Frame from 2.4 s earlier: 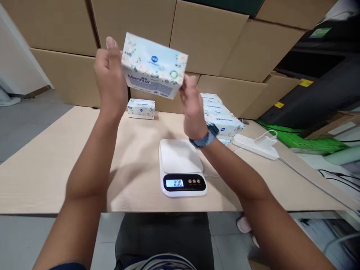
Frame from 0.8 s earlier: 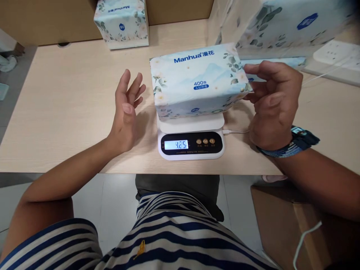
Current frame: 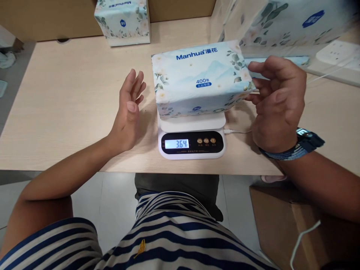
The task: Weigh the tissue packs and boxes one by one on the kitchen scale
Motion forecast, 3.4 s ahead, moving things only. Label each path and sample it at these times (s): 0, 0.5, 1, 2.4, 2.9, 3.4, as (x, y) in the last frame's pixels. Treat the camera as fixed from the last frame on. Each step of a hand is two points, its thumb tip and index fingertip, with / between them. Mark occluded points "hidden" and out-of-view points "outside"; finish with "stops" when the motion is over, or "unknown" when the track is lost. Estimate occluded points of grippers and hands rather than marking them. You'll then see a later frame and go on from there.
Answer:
floral Manhua tissue pack: (123, 21) (123, 21) (123, 21) (123, 21) outside hidden
left hand: (126, 105)/(139, 71) (129, 113)/(143, 75) (135, 128)/(140, 84) outside unknown
right hand: (271, 98)/(265, 62) (258, 100)/(260, 54) (249, 90)/(238, 63) unknown

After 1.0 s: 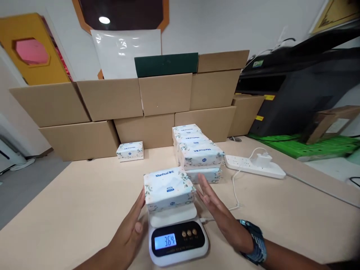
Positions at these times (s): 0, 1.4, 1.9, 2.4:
floral Manhua tissue pack: (130, 151) (130, 151) (135, 146) (146, 135)
left hand: (139, 224)/(144, 189) (155, 154)/(153, 145) unknown
right hand: (201, 192)/(197, 172) (223, 183)/(218, 152) (138, 137)/(143, 136) unknown

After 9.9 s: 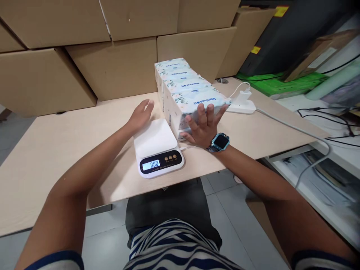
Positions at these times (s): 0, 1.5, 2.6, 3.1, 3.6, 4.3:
floral Manhua tissue pack: (200, 105) (167, 133) (165, 144) (156, 143) (120, 113) (114, 105)
right hand: (176, 138)/(180, 120) (198, 150)/(190, 136) (206, 163)/(217, 135) (186, 168)/(196, 131) (130, 116)/(123, 103) (124, 108)/(117, 100)

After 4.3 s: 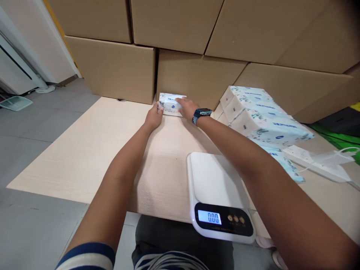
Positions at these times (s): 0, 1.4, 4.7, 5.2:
floral Manhua tissue pack: (284, 165) (335, 176) (249, 166) (237, 166)
left hand: (162, 109)/(162, 103) (324, 142)/(329, 138) (230, 188)/(231, 138) (216, 192)/(204, 135)
right hand: (180, 111)/(175, 100) (317, 171)/(294, 152) unknown

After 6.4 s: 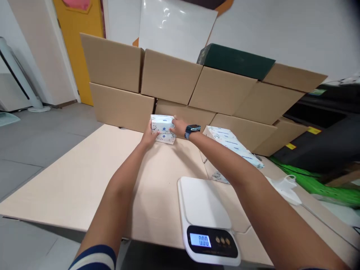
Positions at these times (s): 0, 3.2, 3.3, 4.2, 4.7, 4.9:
floral Manhua tissue pack: (163, 124) (173, 122) stops
floral Manhua tissue pack: (246, 158) (221, 183) (217, 184) (224, 182) stops
left hand: (163, 132)/(155, 119) (203, 191)/(195, 167) unknown
right hand: (169, 130)/(171, 124) (240, 183)/(226, 178) (241, 183)/(226, 178) (263, 190)/(236, 169) (253, 193)/(232, 175) (254, 194)/(232, 177)

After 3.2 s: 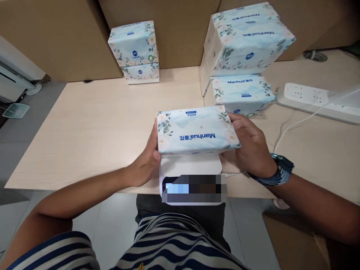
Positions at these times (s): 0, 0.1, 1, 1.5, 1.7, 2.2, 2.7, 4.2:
floral Manhua tissue pack: (196, 130) (197, 130) (198, 128) (198, 128) (198, 128) (198, 128) (150, 98) (140, 87)
right hand: (232, 121)/(217, 117) (234, 121)/(217, 116) (272, 124)/(234, 97) (253, 131)/(229, 109) (254, 132)/(228, 111) (259, 142)/(243, 106) (172, 139)/(167, 91) (147, 95)/(143, 75)

